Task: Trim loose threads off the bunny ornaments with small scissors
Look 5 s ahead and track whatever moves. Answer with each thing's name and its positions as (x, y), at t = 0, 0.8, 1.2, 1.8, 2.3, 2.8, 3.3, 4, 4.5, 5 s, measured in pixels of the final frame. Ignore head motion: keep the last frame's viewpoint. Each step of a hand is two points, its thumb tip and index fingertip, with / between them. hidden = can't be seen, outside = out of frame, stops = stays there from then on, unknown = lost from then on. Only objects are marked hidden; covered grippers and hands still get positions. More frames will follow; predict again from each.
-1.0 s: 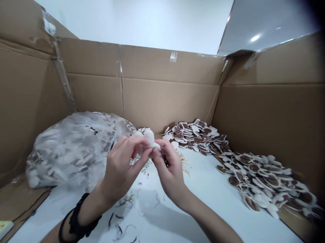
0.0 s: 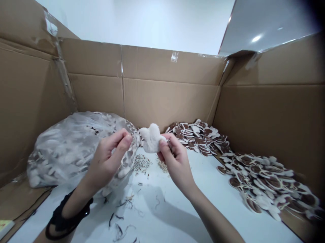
brown and white bunny ornament: (152, 139) (148, 143) (146, 146) (171, 151) (144, 160) (138, 159) (139, 162) (142, 159) (142, 160) (145, 165)
small black thread scissors: (169, 146) (163, 160) (163, 163) (202, 159) (170, 160) (167, 172) (162, 174) (167, 169) (173, 166) (172, 176)
left hand: (130, 138)/(127, 151) (141, 142)/(136, 158) (141, 145)/(134, 162) (108, 128)/(101, 140) (137, 154)/(139, 143) (133, 142)/(136, 149) (131, 140)/(131, 148) (134, 145)/(139, 154) (140, 142)/(136, 159) (156, 168)/(152, 169)
right hand: (159, 140)/(156, 144) (157, 140)/(156, 141) (146, 155)/(146, 149) (176, 143)/(169, 146) (156, 148)/(151, 145) (150, 160)/(149, 148) (144, 168)/(143, 156) (149, 159)/(149, 149) (150, 158)/(160, 156) (158, 167)/(164, 177)

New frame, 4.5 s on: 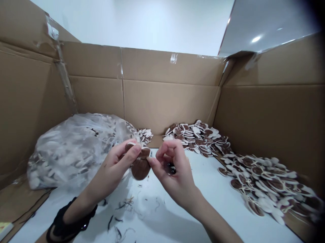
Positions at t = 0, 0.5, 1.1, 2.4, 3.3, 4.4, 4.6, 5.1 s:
brown and white bunny ornament: (141, 162) (143, 167) (141, 200) (143, 149) (148, 157) (148, 160) (146, 161) (147, 163)
small black thread scissors: (172, 168) (170, 179) (182, 161) (159, 160) (164, 168) (165, 165) (162, 166) (167, 165)
left hand: (139, 143)/(135, 161) (155, 170)/(150, 171) (152, 196)/(144, 201) (142, 141)/(136, 155) (148, 152)/(148, 164) (146, 162)/(159, 159) (143, 164)/(157, 162) (146, 164)/(157, 159)
right hand: (149, 160)/(159, 158) (157, 169)/(163, 180) (173, 149)/(175, 164) (141, 159)/(142, 161) (144, 160)/(138, 163) (146, 159)/(136, 162) (144, 162)/(133, 163) (146, 161)/(136, 166)

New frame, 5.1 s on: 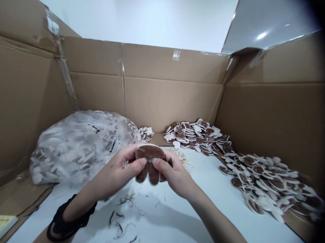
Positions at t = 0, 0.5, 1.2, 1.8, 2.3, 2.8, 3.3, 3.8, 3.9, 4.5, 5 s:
brown and white bunny ornament: (149, 161) (150, 161) (149, 159) (149, 158) (150, 152) (152, 157) (152, 159) (150, 160) (150, 160) (149, 162) (148, 163)
left hand: (148, 161)/(159, 157) (147, 161)/(160, 156) (148, 158)/(161, 154) (144, 160)/(159, 155) (147, 149)/(149, 161) (149, 154)/(154, 164) (150, 156)/(152, 169) (150, 155)/(149, 171) (150, 154)/(149, 171) (149, 156)/(151, 171) (147, 158)/(148, 174)
right hand: (148, 158)/(138, 163) (149, 159)/(142, 165) (147, 159)/(137, 162) (146, 158)/(138, 161) (146, 158)/(147, 157) (154, 165)/(146, 165) (153, 167)/(148, 169) (151, 167)/(149, 173) (152, 169)/(149, 173) (151, 170)/(145, 172) (150, 172)/(142, 169)

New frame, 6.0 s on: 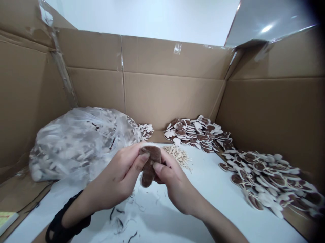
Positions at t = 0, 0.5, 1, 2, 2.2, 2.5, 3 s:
brown and white bunny ornament: (149, 161) (151, 155) (148, 158) (150, 148) (156, 146) stops
left hand: (149, 155)/(149, 171) (149, 153)/(151, 166) (149, 152)/(147, 170) (148, 148)/(147, 142) (151, 150)/(151, 148) (148, 146)/(150, 148) (142, 146)/(149, 150)
right hand: (149, 165)/(141, 164) (148, 165)/(145, 162) (146, 160)/(139, 161) (155, 144)/(155, 157) (160, 140)/(162, 156) (159, 142)/(166, 159) (159, 144)/(163, 159)

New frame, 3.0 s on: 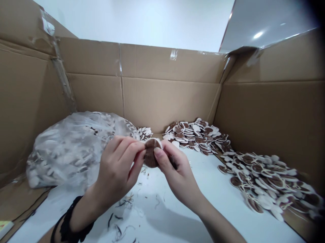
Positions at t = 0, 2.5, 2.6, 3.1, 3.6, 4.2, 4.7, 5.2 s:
small black thread scissors: (173, 162) (167, 138) (167, 139) (160, 160) (163, 150) (164, 151) (159, 156) (158, 154)
brown and white bunny ornament: hidden hidden hidden (124, 130) (145, 139) (142, 140) (144, 142) (151, 145)
left hand: (139, 150)/(145, 154) (118, 137)/(117, 136) (111, 134)/(109, 136) (118, 132)/(121, 129) (130, 142)/(134, 134) (138, 145)/(140, 150) (141, 148)/(145, 154) (146, 157)/(144, 166)
right hand: (155, 148)/(159, 163) (160, 133)/(158, 144) (160, 133)/(157, 145) (152, 136)/(143, 145) (152, 143)/(147, 153) (154, 142)/(149, 157) (149, 140)/(152, 151) (138, 152)/(150, 153)

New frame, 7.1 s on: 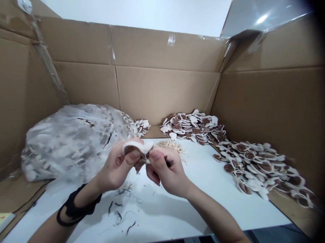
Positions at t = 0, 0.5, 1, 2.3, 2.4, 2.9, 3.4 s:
small black thread scissors: (167, 162) (172, 163) (193, 119) (140, 144) (139, 144) (140, 142) (140, 150)
brown and white bunny ornament: (137, 150) (126, 150) (143, 139) (131, 142) (132, 142) (135, 143) (135, 143)
left hand: (141, 151)/(141, 164) (139, 150)/(130, 161) (146, 135)/(146, 139) (131, 124)/(136, 137) (132, 126)/(135, 138) (134, 130)/(139, 142) (131, 133)/(138, 141)
right hand: (150, 151)/(157, 178) (155, 153)/(167, 183) (184, 116)/(183, 120) (144, 154)/(135, 127) (145, 154)/(135, 128) (147, 150)/(136, 127) (144, 147)/(139, 128)

